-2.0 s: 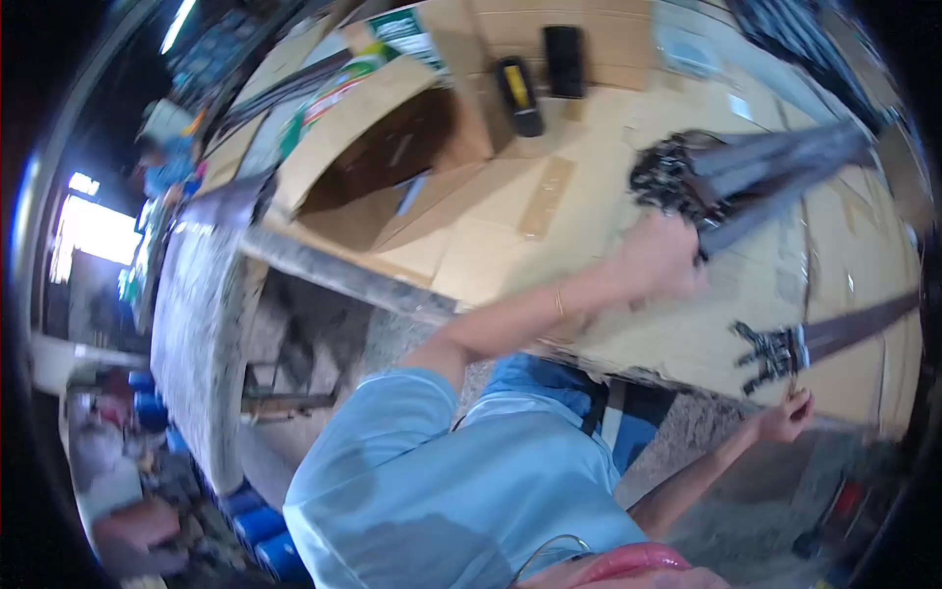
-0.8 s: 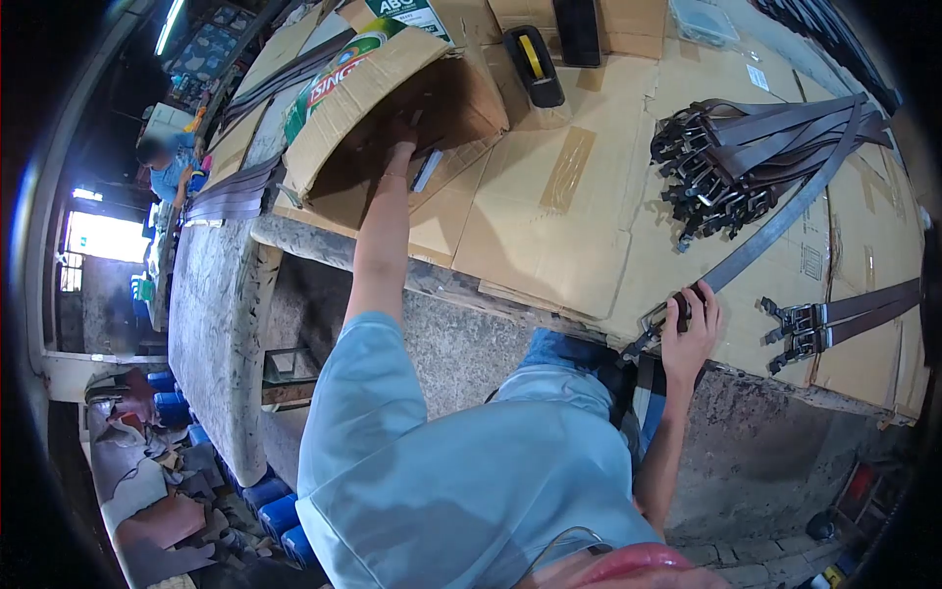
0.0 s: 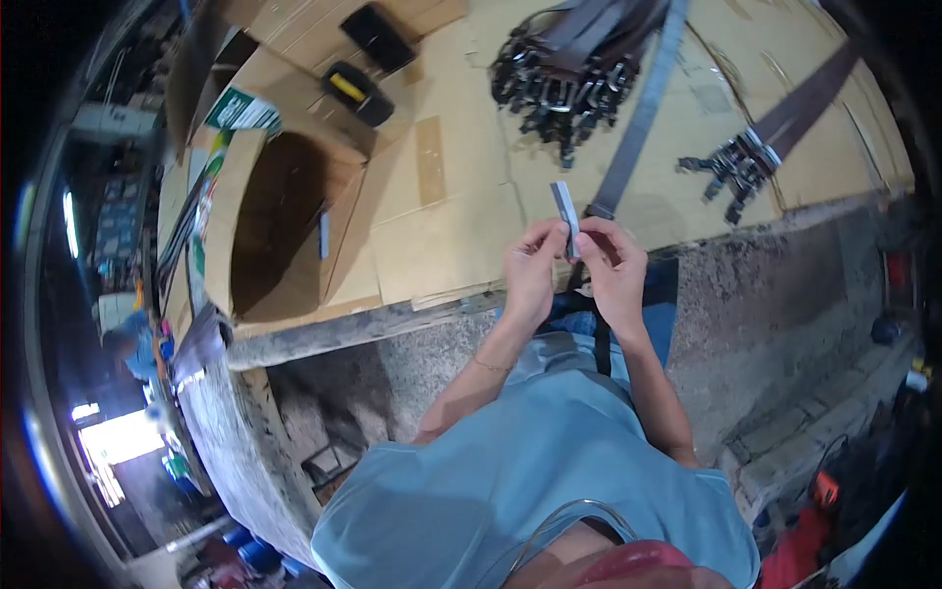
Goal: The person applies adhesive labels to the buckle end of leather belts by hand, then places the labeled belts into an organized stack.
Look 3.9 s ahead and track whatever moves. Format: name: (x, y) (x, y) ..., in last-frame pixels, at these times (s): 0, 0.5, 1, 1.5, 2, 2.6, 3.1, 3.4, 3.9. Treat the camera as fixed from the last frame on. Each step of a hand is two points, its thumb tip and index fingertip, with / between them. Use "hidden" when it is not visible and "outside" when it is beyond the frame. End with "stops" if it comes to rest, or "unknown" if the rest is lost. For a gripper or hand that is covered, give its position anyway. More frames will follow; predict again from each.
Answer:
brown leather belt: (636, 135) (641, 133) (649, 159) (649, 166) (647, 168) (647, 170) stops
blue and grey label strip: (565, 215) (632, 195) (623, 212) (628, 221) (623, 218) (624, 220) (627, 222) stops
left hand: (557, 223)/(567, 226) (622, 228)/(606, 200) (621, 219)/(625, 221) (623, 220)/(627, 223) (620, 220)/(623, 223) (618, 221)/(623, 223) (618, 221)/(610, 208) (623, 231)/(617, 222) (626, 223)/(613, 206)
right hand: (581, 240)/(581, 227) (652, 211)/(648, 207) (641, 219)/(641, 218) (641, 225)/(643, 218) (642, 224)/(642, 219) (637, 224)/(655, 235) (638, 227)/(657, 239) stops

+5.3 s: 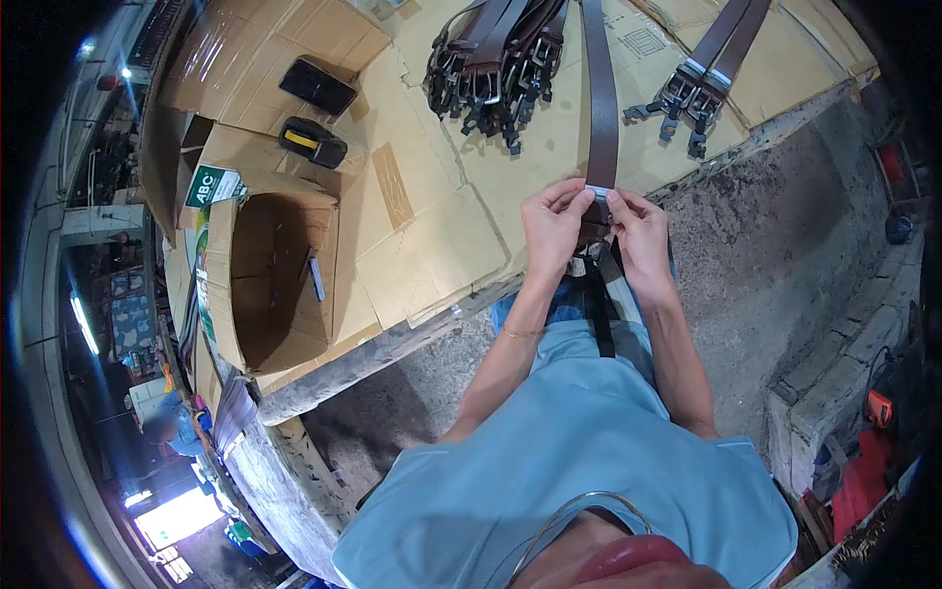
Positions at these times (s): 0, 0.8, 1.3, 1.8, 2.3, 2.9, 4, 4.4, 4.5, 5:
brown leather belt: (603, 127) (587, 126) (583, 129) (591, 129) (592, 125) (564, 51) (527, 32) (584, 32) (584, 36) (592, 36)
blue and grey label strip: (599, 193) (585, 190) (576, 195) (592, 195) (599, 204) hidden hidden hidden hidden hidden
left hand: (587, 192)/(584, 182) (583, 205)/(562, 181) (585, 235)/(548, 191) (581, 197)/(582, 191) (596, 198)/(588, 186) (603, 201)/(612, 183) (595, 205)/(608, 180) (645, 190)/(649, 169) (635, 193)/(639, 173) (635, 160)/(641, 142)
right hand: (609, 194)/(602, 191) (599, 196)/(600, 191) (585, 199)/(578, 201) (597, 200)/(591, 196) (603, 213)/(602, 207) (341, 146)/(348, 137) (313, 151)/(315, 138) (325, 153)/(318, 150) stops

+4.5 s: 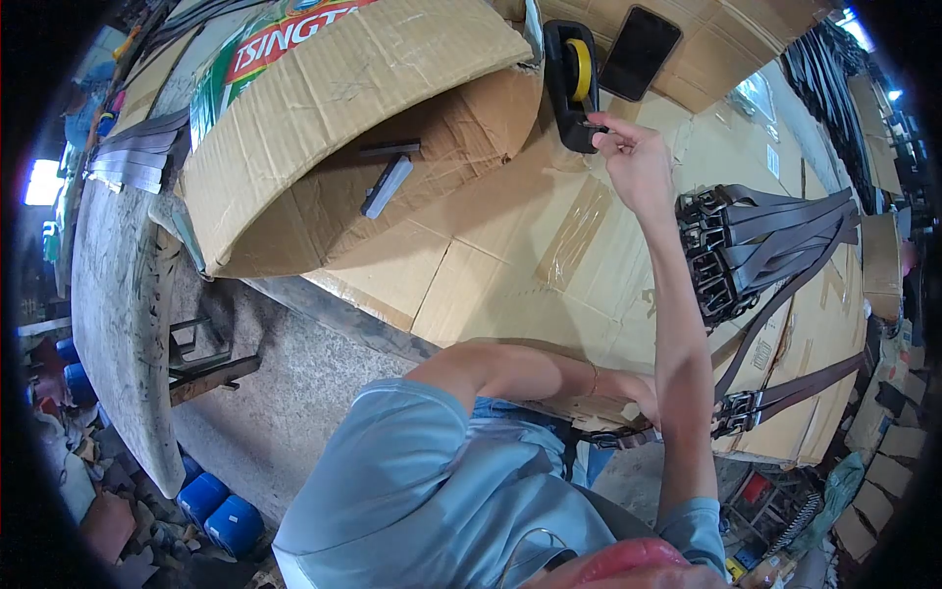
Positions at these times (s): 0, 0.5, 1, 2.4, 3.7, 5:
brown leather belt: (758, 324) (757, 323) (743, 354) (714, 405) (717, 413) (719, 417)
blue and grey label strip: hidden hidden hidden (690, 447) (692, 452) (671, 461)
piece of clear tape: (589, 125) (592, 130) (698, 274) hidden hidden hidden
left hand: (659, 420)/(670, 408) (679, 401)/(690, 390) (667, 423)/(679, 414) (696, 441)/(697, 429) (695, 445)/(698, 432) (669, 461)/(686, 449)
right hand: (599, 140)/(594, 118) (603, 155)/(595, 122) (707, 286)/(708, 278) (697, 453)/(697, 445) (702, 461)/(708, 456) (688, 465)/(685, 448)

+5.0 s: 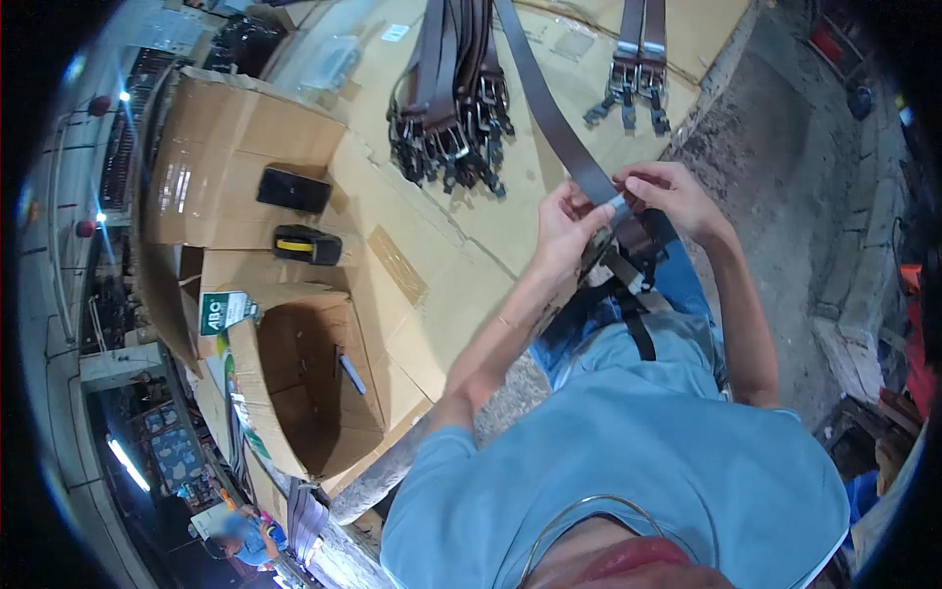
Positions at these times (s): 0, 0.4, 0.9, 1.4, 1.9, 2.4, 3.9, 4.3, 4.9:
brown leather belt: (562, 140) (575, 168) (588, 169) (600, 165) (611, 160) (608, 154) (622, 149) (615, 148) (586, 158)
blue and grey label strip: (617, 208) (590, 240) (595, 241) (600, 236) (607, 232) (600, 227) (629, 237) (621, 240) (607, 258)
left hand: (612, 212)/(603, 185) (570, 252)/(598, 236) (562, 263)/(601, 252) (561, 239)/(606, 224) (575, 221)/(612, 225) (572, 221)/(611, 223) (595, 224)/(647, 233) (585, 228)/(639, 239) (605, 254)/(612, 251)
right hand: (627, 184)/(615, 180) (577, 194)/(568, 200) (580, 189)/(576, 183) (590, 184)/(587, 174) (596, 178)/(597, 166) (591, 176)/(591, 161) (610, 167)/(597, 143) (604, 165)/(598, 151) (577, 179)/(574, 169)

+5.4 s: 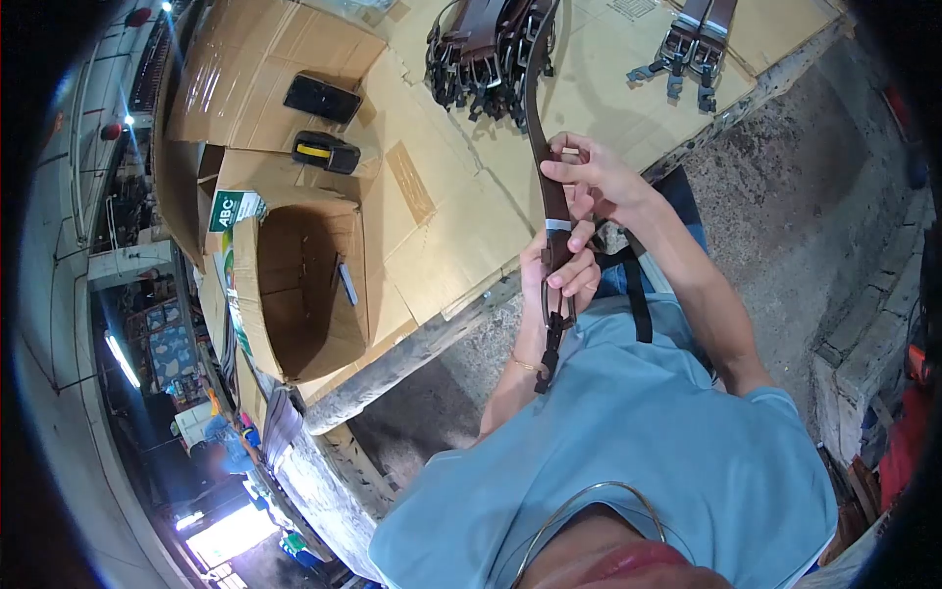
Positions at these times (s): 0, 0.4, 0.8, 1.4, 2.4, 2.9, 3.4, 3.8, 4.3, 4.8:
brown leather belt: (543, 159) (569, 160) (566, 153) (617, 132) (605, 104) (673, 42) (714, 7) outside outside (730, 8)
blue and grey label strip: (558, 227) (588, 226) (592, 219) (612, 203) (583, 274) (642, 200) (685, 138) (709, 101) (721, 71) (720, 57)
left hand: (554, 225)/(587, 196) (568, 221)/(596, 230) (567, 216)/(599, 209) (560, 227)/(617, 204) (575, 263)/(594, 249) unknown
right hand: (547, 164)/(557, 157) (576, 149)/(560, 141) (573, 138)/(557, 128) (618, 93)/(603, 92) (603, 44)/(585, 51) unknown

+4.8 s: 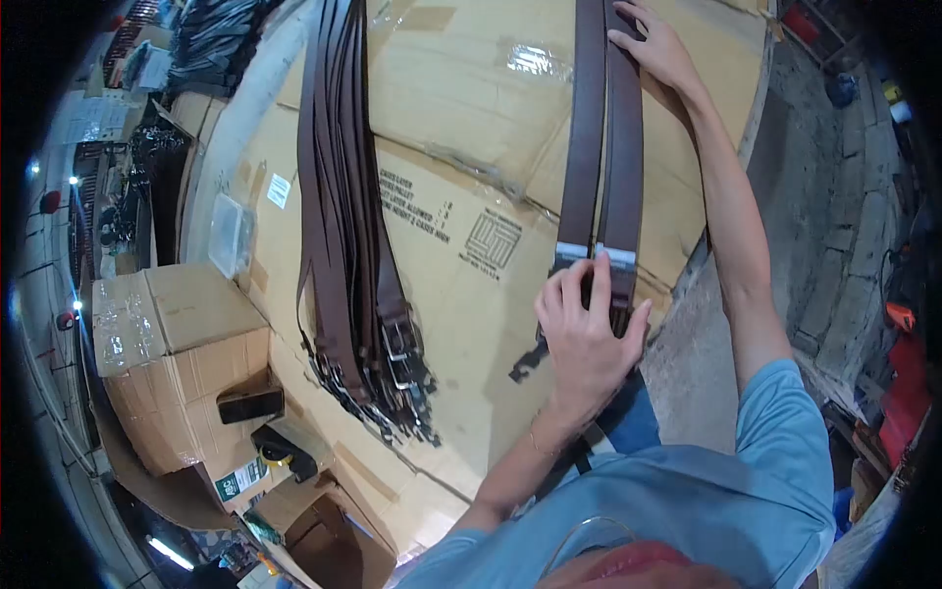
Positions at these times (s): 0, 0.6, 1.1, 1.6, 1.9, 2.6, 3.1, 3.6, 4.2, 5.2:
brown leather belt: (624, 133) (621, 142) (621, 127) (616, 38) stops
brown leather belt: hidden hidden hidden hidden (275, 341) (276, 312) (249, 338) (354, 519) (373, 535) (437, 502)
blue and grey label strip: hidden hidden hidden hidden hidden (354, 518) (361, 518) (340, 527) (344, 545) (473, 505)
left hand: (637, 306)/(602, 257) (618, 337)/(582, 305) (605, 374)/(548, 342) (358, 516)/(344, 518) (350, 528)/(348, 525) (352, 522)/(348, 521) (350, 518)/(349, 520) (335, 528)/(336, 527) (341, 548)/(340, 545) (477, 518)/(471, 506)
right hand: (613, 26)/(619, 2) (614, 35)/(625, 11) (617, 26)/(625, 0) (396, 404)/(384, 369) (352, 404)/(345, 386) (326, 388)/(319, 361) (282, 414)/(290, 384) (447, 535)/(446, 528) (445, 543)/(427, 533) (485, 498)/(488, 492)

